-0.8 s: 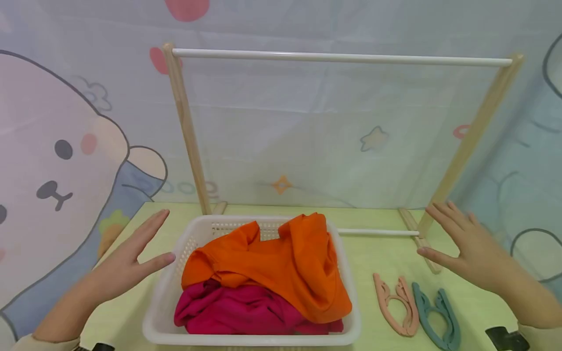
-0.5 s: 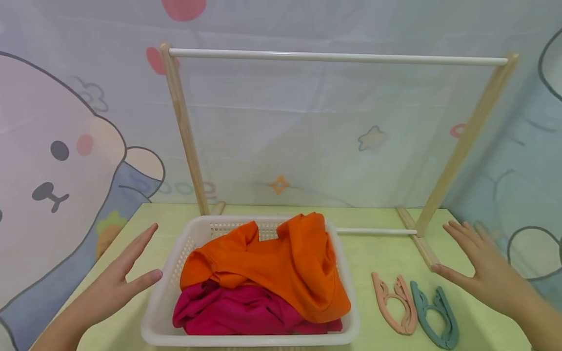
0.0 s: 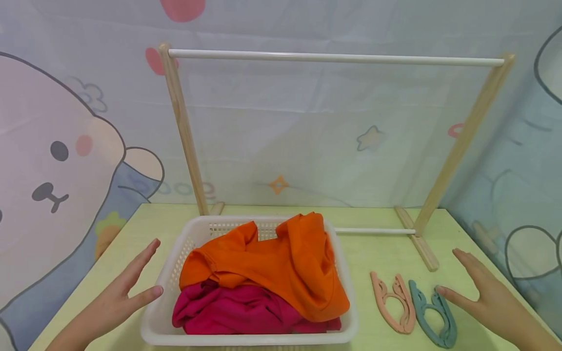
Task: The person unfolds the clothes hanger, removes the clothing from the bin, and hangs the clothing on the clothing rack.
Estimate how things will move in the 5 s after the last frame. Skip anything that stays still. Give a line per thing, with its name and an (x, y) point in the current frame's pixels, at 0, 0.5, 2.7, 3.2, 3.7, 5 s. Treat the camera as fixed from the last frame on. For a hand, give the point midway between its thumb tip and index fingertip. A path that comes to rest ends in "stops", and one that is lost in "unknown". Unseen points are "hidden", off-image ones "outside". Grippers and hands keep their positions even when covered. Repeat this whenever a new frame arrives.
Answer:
blue folding clothes hanger: (436, 318) (436, 318) hidden hidden (432, 312) (432, 285)
left hand: (166, 259) (167, 269) (173, 283) (173, 283) (174, 283) (165, 277)
right hand: (436, 260) (436, 277) unknown

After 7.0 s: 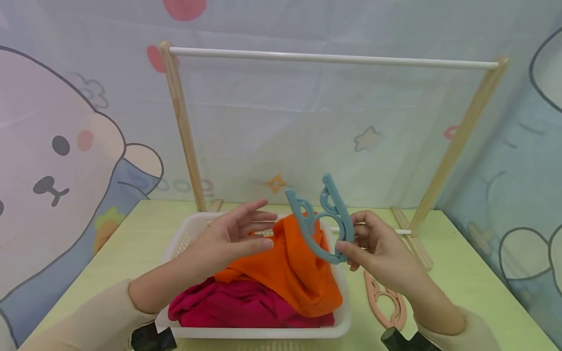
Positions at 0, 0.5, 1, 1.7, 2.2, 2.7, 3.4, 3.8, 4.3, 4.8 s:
blue folding clothes hanger: (323, 225) (303, 236) (297, 247) (295, 261) (297, 273) (297, 287) (296, 293) (289, 278) (277, 272) (275, 271)
left hand: (269, 217) (286, 231) (288, 243) (287, 256) (289, 265) (288, 276) (283, 275) (268, 256) (252, 245) (249, 241)
right hand: (335, 231) (316, 242) (309, 250) (305, 261) (304, 248) (297, 243) (305, 248) (320, 238) (329, 239) (332, 246)

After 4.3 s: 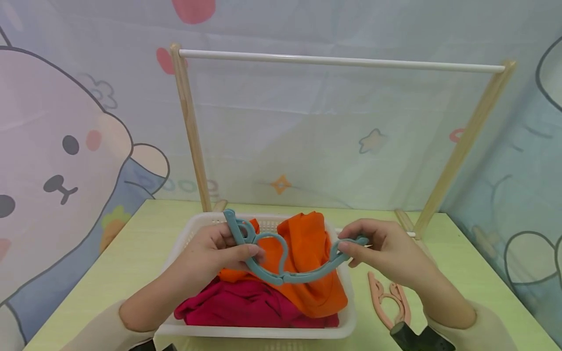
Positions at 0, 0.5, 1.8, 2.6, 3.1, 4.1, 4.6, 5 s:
blue folding clothes hanger: (284, 272) (281, 271) (277, 268) (276, 273) (279, 269) (278, 266) (277, 263) (278, 260)
left hand: (259, 245) (256, 241) (253, 238) (253, 243) (253, 241) (249, 239) (244, 236) (242, 234)
right hand: (335, 240) (338, 247) (333, 258) (320, 272) (325, 255) (355, 232) (366, 229) (368, 225)

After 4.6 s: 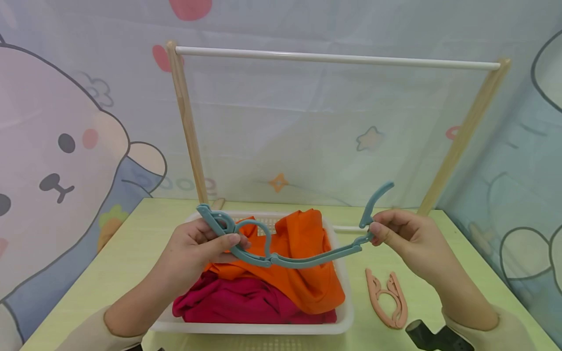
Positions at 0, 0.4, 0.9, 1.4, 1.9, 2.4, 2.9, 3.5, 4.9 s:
blue folding clothes hanger: (275, 260) (275, 258) (276, 253) (277, 250) (277, 248) (276, 248) (276, 243) (287, 251) (294, 264)
left hand: (242, 234) (240, 232) (238, 228) (236, 225) (237, 225) (236, 226) (236, 224) (253, 229) (271, 237)
right hand: (363, 226) (365, 222) (368, 222) (369, 223) (371, 221) (369, 219) (370, 218) (337, 215) (293, 262)

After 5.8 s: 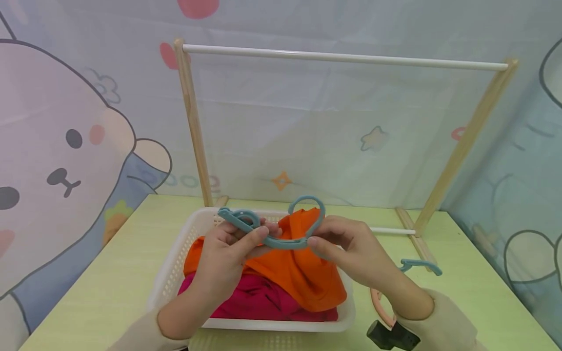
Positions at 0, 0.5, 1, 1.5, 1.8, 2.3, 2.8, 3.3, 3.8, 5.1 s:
blue folding clothes hanger: (307, 241) (311, 233) (316, 226) (317, 222) (317, 221) (316, 223) (327, 225) (330, 241) (327, 253) (326, 257)
left hand: (266, 223) (266, 219) (269, 217) (269, 216) (270, 216) (271, 217) (266, 223) (271, 245) (276, 268) (282, 267)
right hand: (305, 239) (310, 232) (314, 225) (314, 220) (314, 219) (309, 222) (318, 227) (325, 238) (320, 251) (319, 255)

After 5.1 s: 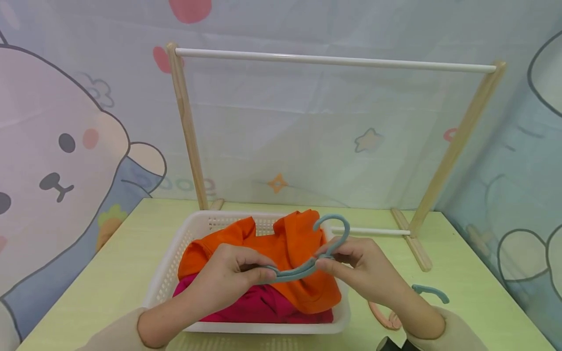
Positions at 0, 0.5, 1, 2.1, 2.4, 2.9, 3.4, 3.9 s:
blue folding clothes hanger: (320, 258) (323, 255) (328, 248) (339, 236) (341, 232) (342, 230) (341, 231) hidden
left hand: (276, 269) (270, 254) (255, 239) (236, 227) (237, 223) (237, 219) (240, 217) unknown
right hand: (312, 257) (315, 254) (320, 245) (333, 234) (335, 230) (335, 227) (332, 225) unknown

